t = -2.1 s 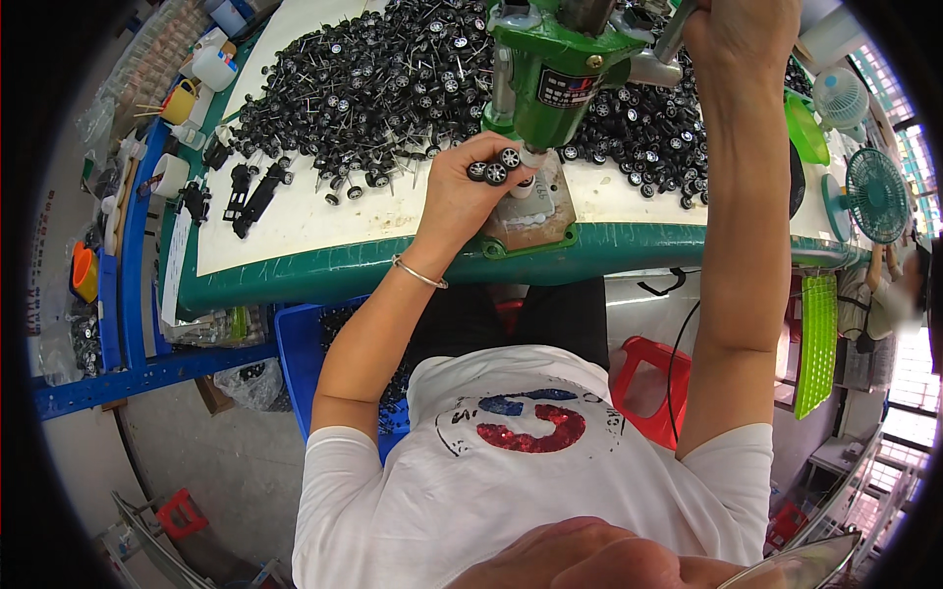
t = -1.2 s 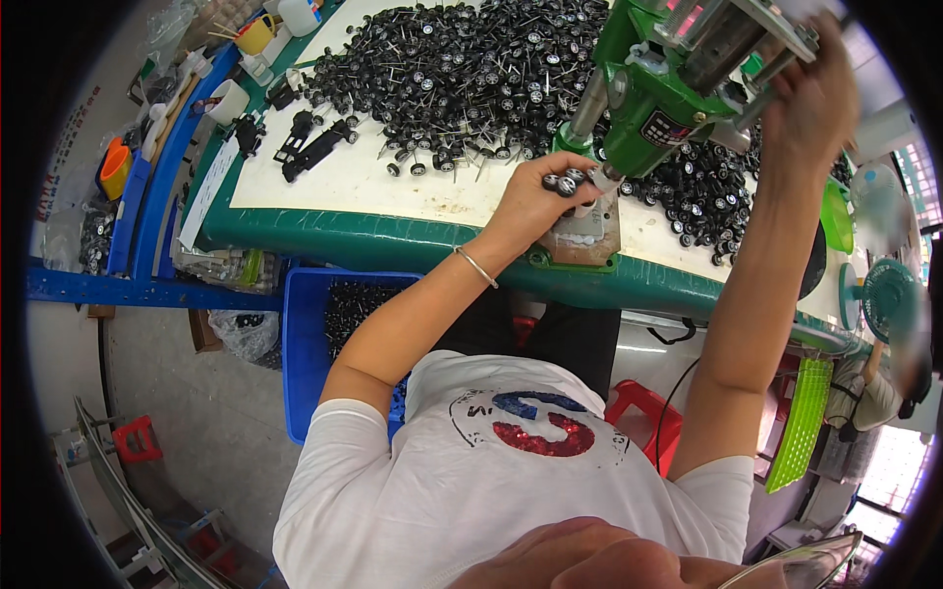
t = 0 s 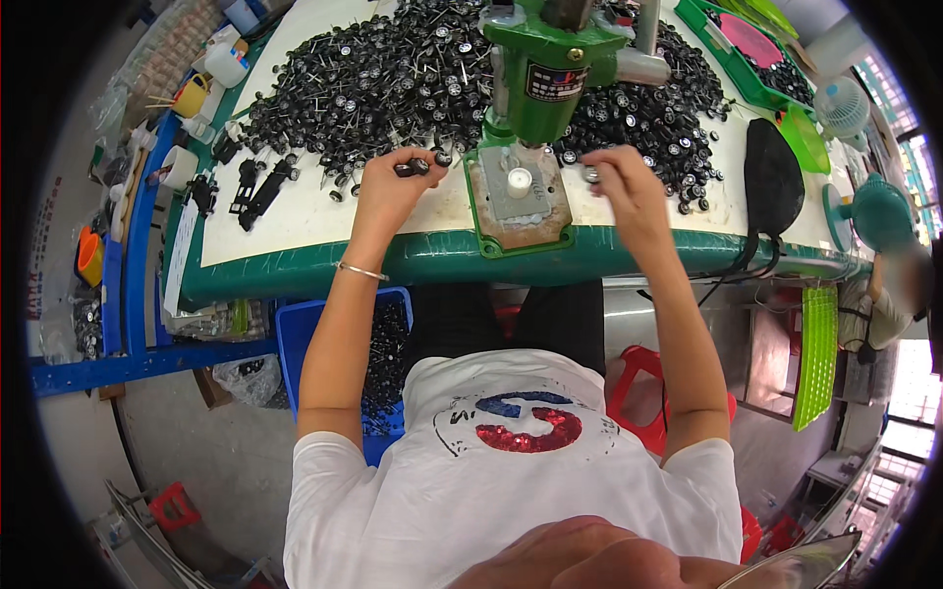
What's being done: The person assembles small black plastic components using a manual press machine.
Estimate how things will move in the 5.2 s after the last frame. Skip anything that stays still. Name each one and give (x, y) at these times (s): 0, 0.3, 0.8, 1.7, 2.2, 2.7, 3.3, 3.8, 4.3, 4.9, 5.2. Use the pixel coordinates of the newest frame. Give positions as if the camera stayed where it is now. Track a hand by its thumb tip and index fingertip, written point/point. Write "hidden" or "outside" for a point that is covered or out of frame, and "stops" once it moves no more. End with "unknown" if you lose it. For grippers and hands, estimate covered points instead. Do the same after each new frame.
metal press lever: (648, 22) (648, 22) (648, 22) (656, 28) (670, 43) (691, 69) (660, 12) stops
bunch of black wheeled axles: (413, 168) (435, 176) (453, 169) (491, 162) (489, 166) (492, 166) (389, 186) hidden hidden hidden hidden
black wheel with axle: (442, 159) (471, 165) (497, 158) (525, 165) (526, 170) (527, 172) hidden hidden hidden hidden hidden
small black wheel: (591, 175) (563, 175) (521, 176) (522, 185) (522, 185) hidden hidden hidden hidden hidden hidden
black wheeled axles: hidden hidden hidden hidden hidden hidden hidden hidden (441, 168) (439, 156) (495, 170)
small black wheel: hidden hidden hidden hidden hidden hidden hidden hidden (608, 175) (517, 178) (520, 182)
left hand: (439, 172)/(430, 165) (474, 177)/(466, 173) (498, 173)/(491, 166) (530, 170)/(525, 159) (530, 175)/(522, 163) (531, 180)/(523, 159) (422, 187)/(416, 176) (327, 222)/(324, 206) (442, 169)/(437, 164) (438, 159)/(447, 147) (495, 184)/(498, 173)
right hand: (602, 167)/(590, 159) (540, 167)/(538, 154) (532, 184)/(537, 150) unknown

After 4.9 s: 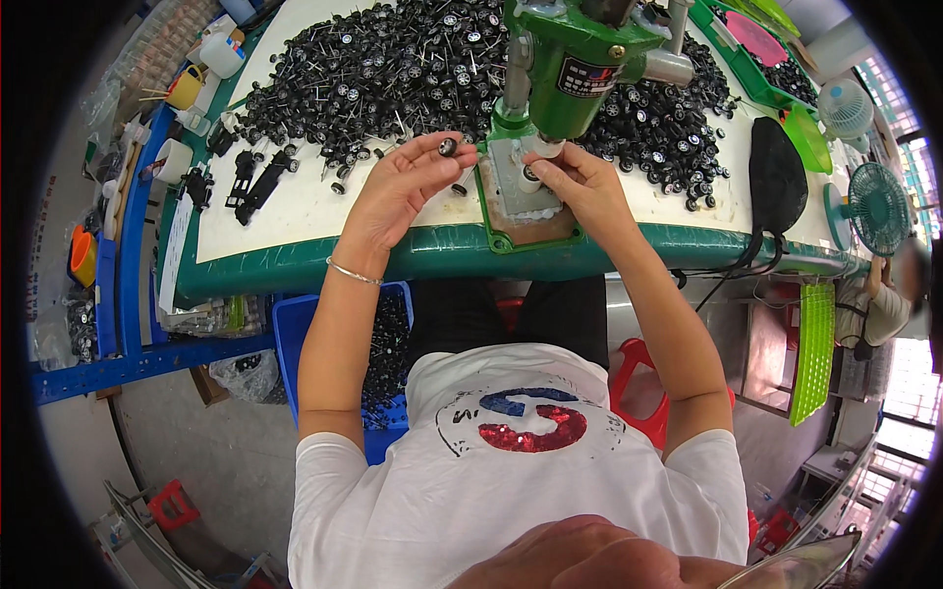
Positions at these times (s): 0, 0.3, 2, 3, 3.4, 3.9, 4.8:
metal press lever: (678, 22) (678, 22) (687, 46) (704, 32) (681, 31) stops
black wheeled axles: (448, 147) (506, 163) (536, 163) (533, 159) (426, 180) (416, 185) (472, 175)
black wheel with axle: hidden hidden hidden hidden hidden (458, 184) (508, 171)
small black wheel: hidden hidden hidden hidden hidden (664, 191) (537, 177)
left hand: (448, 151)/(456, 139) (506, 177)/(509, 166) (542, 169)/(544, 156) (539, 165)/(537, 139) (441, 183)/(446, 165) (461, 170)/(461, 175) (515, 189)/(521, 160)
right hand: (540, 166)/(533, 157) (614, 123)/(602, 109) unknown

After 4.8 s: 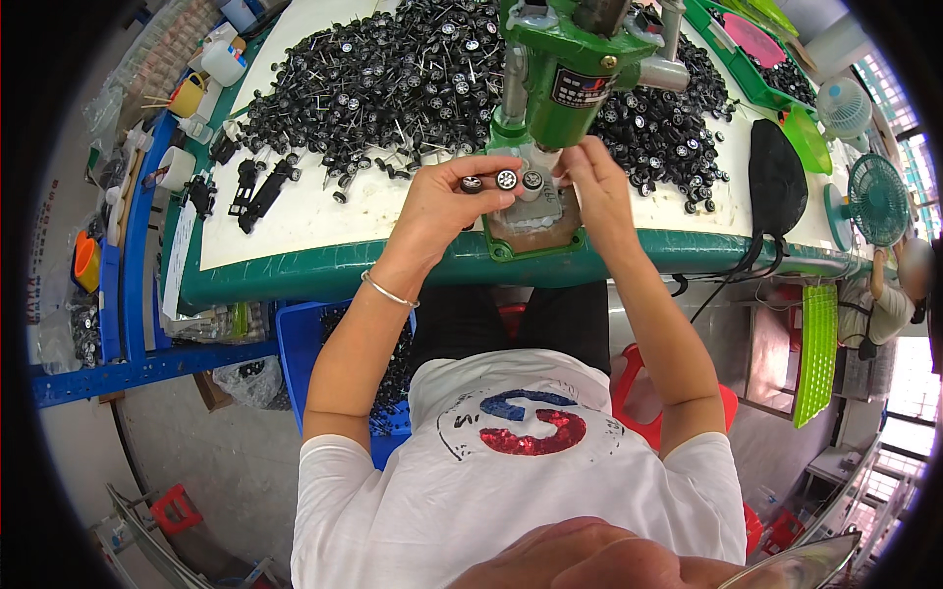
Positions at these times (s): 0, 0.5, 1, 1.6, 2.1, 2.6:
metal press lever: (670, 29) (670, 29) (683, 38) (715, 63) (714, 60) (693, 0)
black wheeled axles: (470, 184) (497, 164) (494, 162) (493, 167) (507, 162) (398, 156)
black wheel with axle: (505, 180) (538, 167) (536, 170) (534, 175) (539, 170) hidden
left hand: (513, 197)/(518, 168) (544, 178)/(540, 150) (537, 174)/(538, 142) (535, 179)/(536, 147) (541, 177)/(542, 144) (437, 158)/(431, 149)
right hand: (567, 152)/(554, 143) (724, 52)/(688, 36) unknown

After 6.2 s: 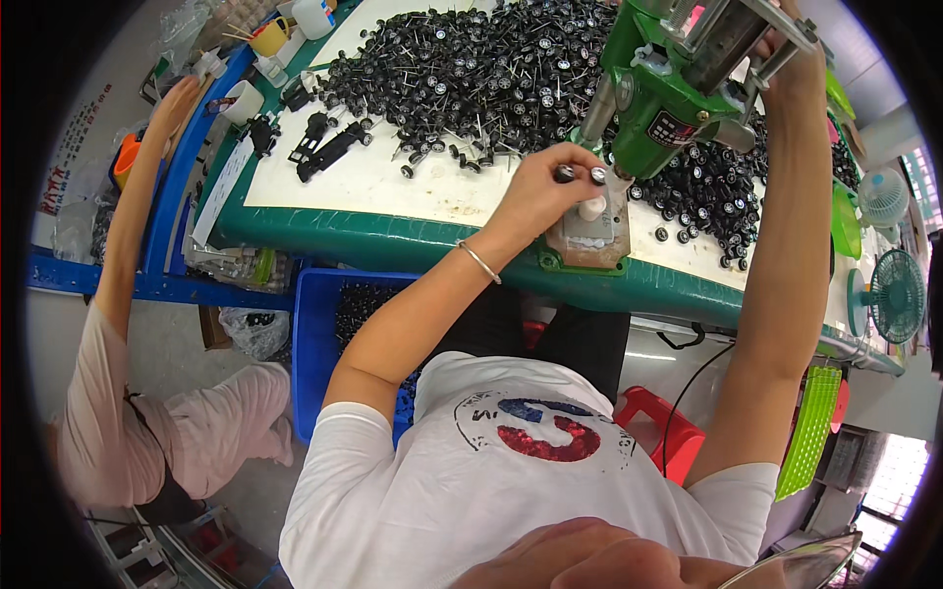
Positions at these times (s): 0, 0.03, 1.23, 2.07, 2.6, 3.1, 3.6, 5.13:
metal press lever: (769, 68) (768, 66) (774, 76) (774, 76) (744, 79) (750, 101) (777, 124) (746, 99)
black wheeled axles: (569, 174) (559, 172) (459, 170) (513, 166) (560, 176) (578, 175) (575, 181) hidden
black wheel with axle: hidden hidden (476, 166) (559, 179) (599, 187) (605, 193) (601, 197) hidden
small black wheel: hidden hidden (637, 201) (601, 205) (601, 205) (601, 205) (601, 205) hidden
left hand: (599, 190)/(597, 172) (589, 185)/(585, 168) (470, 175)/(469, 160) (551, 188)/(563, 172) (596, 198)/(591, 191) (605, 198)/(603, 184) (599, 202)/(595, 193) (427, 168)/(430, 153)
right hand: (838, 40)/(822, 32) (831, 40)/(814, 30) (637, 217)/(640, 193) (614, 210)/(619, 179) (774, 67)/(752, 54) unknown

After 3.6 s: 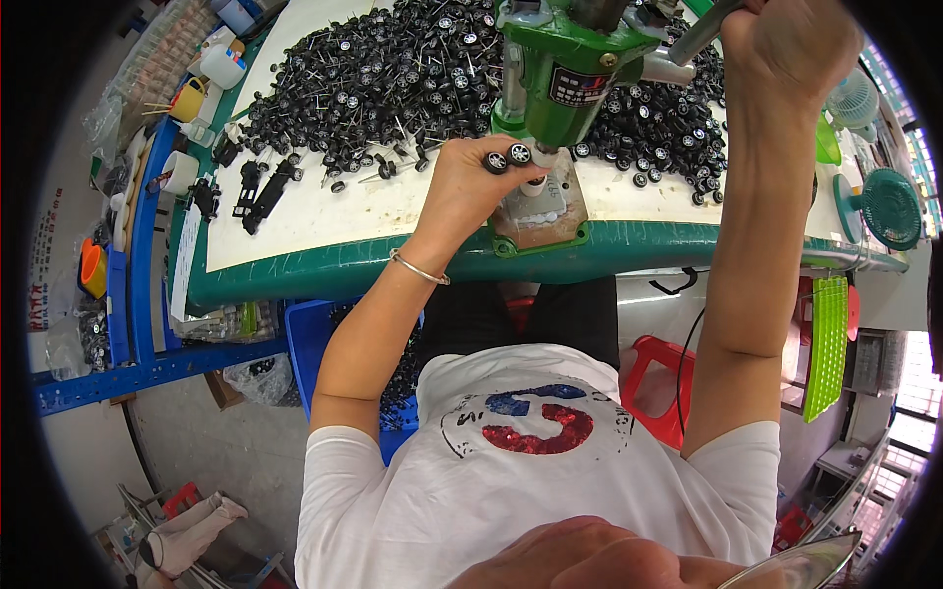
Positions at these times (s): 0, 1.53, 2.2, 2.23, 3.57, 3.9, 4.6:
metal press lever: (701, 32) (667, 17) (667, 17) (667, 17) (691, 36) (714, 49) outside
black wheel with axle: hidden (375, 171) (452, 157) (461, 157) (535, 164) (536, 163) (475, 132)
small black wheel: hidden (644, 161) (537, 174) (534, 174) (532, 182) hidden hidden
left hand: (538, 172)/(532, 164) (361, 186)/(359, 170) (435, 170)/(431, 157) (448, 169)/(445, 156) (538, 168)/(540, 161) (533, 169)/(532, 162) (496, 140)/(491, 125)

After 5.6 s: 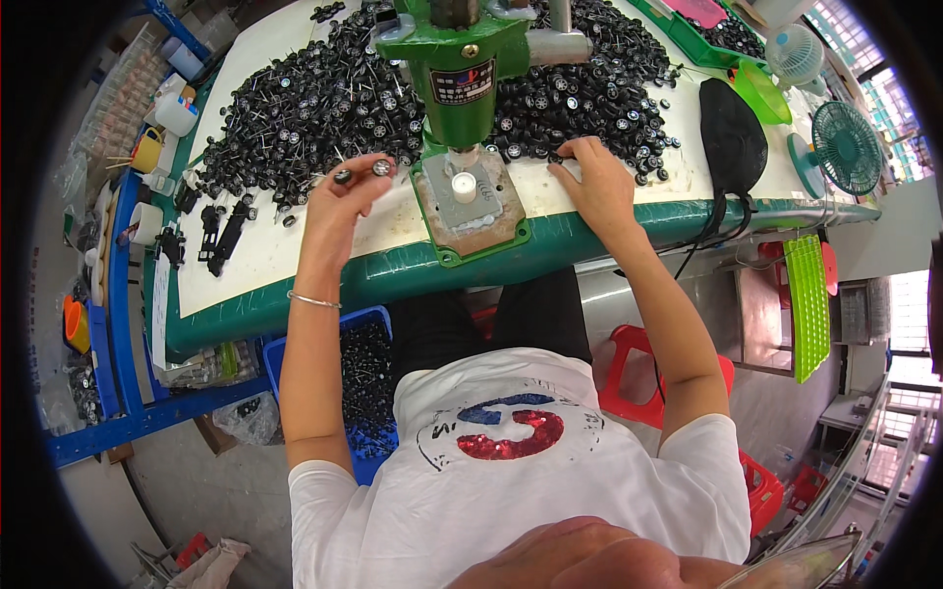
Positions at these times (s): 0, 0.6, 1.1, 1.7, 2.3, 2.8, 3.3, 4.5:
metal press lever: (560, 15) (560, 15) (560, 15) (560, 15) (566, 18) (573, 22) outside outside
black wheel with axle: (343, 178) (381, 188) (398, 183) (429, 176) (431, 175) (434, 178) (441, 172) (353, 192)
black wheel with axle: (382, 168) (422, 170) (440, 164) (470, 167) (468, 172) (469, 174) (474, 169) hidden
small black wheel: (556, 158) (536, 164) (463, 184) (465, 190) (465, 190) hidden hidden hidden
left hand: (383, 178)/(382, 160) (423, 186)/(423, 179) (443, 178)/(442, 169) (474, 176)/(471, 167) (473, 176)/(471, 166) (469, 177)/(465, 167) (475, 171)/(474, 161) (380, 190)/(361, 199)
right hand: (557, 169)/(566, 153) (539, 168)/(534, 143) (471, 195)/(465, 176) (580, 14)/(559, 10) unknown

